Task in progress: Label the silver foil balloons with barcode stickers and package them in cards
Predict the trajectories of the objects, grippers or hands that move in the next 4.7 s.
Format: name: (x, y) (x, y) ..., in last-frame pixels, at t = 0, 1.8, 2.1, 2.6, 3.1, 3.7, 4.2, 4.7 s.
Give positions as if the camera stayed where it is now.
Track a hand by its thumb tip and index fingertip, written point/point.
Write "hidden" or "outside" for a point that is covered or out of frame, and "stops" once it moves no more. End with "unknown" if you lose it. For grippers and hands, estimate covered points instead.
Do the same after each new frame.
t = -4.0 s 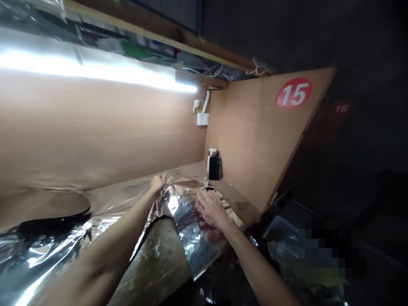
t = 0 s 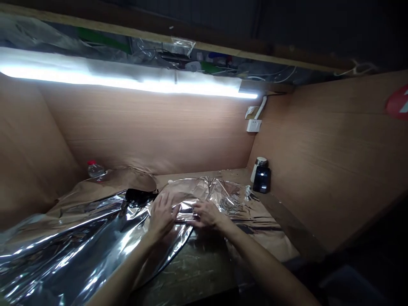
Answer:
silver foil balloon: (163, 228) (117, 252) (110, 257) (145, 232) (202, 248) (215, 250) (188, 250) (187, 248)
left hand: (177, 206)/(173, 197) (82, 286)/(72, 259) (75, 291)/(90, 280) (89, 292)/(85, 255) outside/(186, 301) (237, 223)/(235, 210) (130, 179)/(134, 186) (192, 289)/(217, 282)
right hand: (191, 217)/(193, 214) outside/(95, 292) (159, 230)/(164, 230) (192, 195)/(196, 195) (250, 217)/(253, 217) (250, 229)/(250, 215) (249, 230)/(249, 216) (245, 220)/(246, 206)

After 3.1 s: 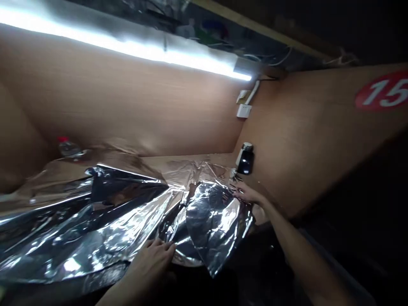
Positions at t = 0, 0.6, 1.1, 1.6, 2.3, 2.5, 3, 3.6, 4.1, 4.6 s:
silver foil balloon: (191, 219) (202, 221) (178, 221) (178, 219) (185, 237) (184, 225) (180, 222) (185, 244) (216, 215) (215, 216)
left hand: (172, 270)/(177, 259) (223, 199)/(221, 188) (115, 156)/(119, 164) (182, 250)/(205, 242) (160, 223)/(167, 207) (157, 218)/(160, 203) (133, 220)/(131, 210) (136, 253)/(159, 244) (202, 205)/(197, 202) (198, 215)/(196, 203)
right hand: (235, 193)/(237, 193) (234, 203)/(235, 193) (232, 205)/(233, 194) (231, 194)/(232, 184) (205, 210)/(212, 208) (215, 201)/(216, 195) (201, 262)/(194, 227) (213, 256)/(203, 243) (223, 256)/(217, 246) (238, 249)/(249, 232)

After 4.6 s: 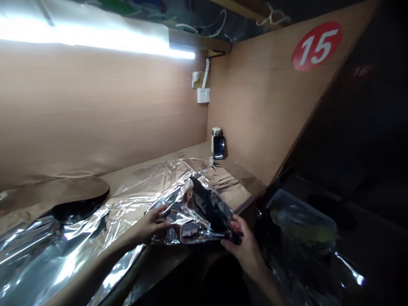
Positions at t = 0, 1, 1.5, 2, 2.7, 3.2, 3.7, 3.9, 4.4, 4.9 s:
silver foil balloon: (194, 214) (190, 216) (188, 217) (189, 202) (189, 200) (191, 203) (185, 225) (182, 224) (169, 250) (163, 246)
left hand: (173, 222)/(172, 208) (191, 230)/(192, 209) (183, 265)/(189, 234) (174, 198)/(172, 213) (186, 207)/(184, 193) (191, 214)/(193, 199) (178, 227)/(180, 218) (172, 255)/(179, 238) (144, 293)/(160, 268) (137, 274)/(140, 269)
right hand: (223, 237)/(231, 216) (200, 204)/(200, 188) (210, 242)/(205, 238) (208, 190)/(214, 197) (186, 202)/(183, 189) (211, 190)/(210, 182) (212, 279)/(194, 240) (197, 249)/(184, 241) (188, 253)/(178, 249) (184, 233)/(191, 234)

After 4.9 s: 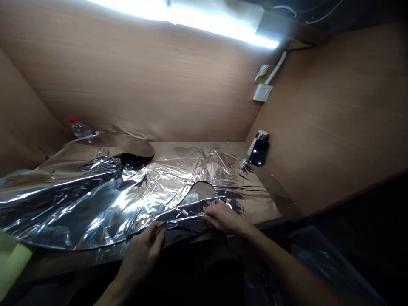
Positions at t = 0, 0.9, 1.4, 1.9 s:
silver foil balloon: (186, 219) (198, 217) (188, 225) (181, 243)
left hand: (163, 230)/(165, 227) (192, 220)/(192, 206) (192, 212)/(194, 209) (171, 212)/(175, 209)
right hand: (206, 218)/(211, 223) (212, 202)/(214, 189) (198, 210)/(193, 210) (188, 210)/(182, 209)

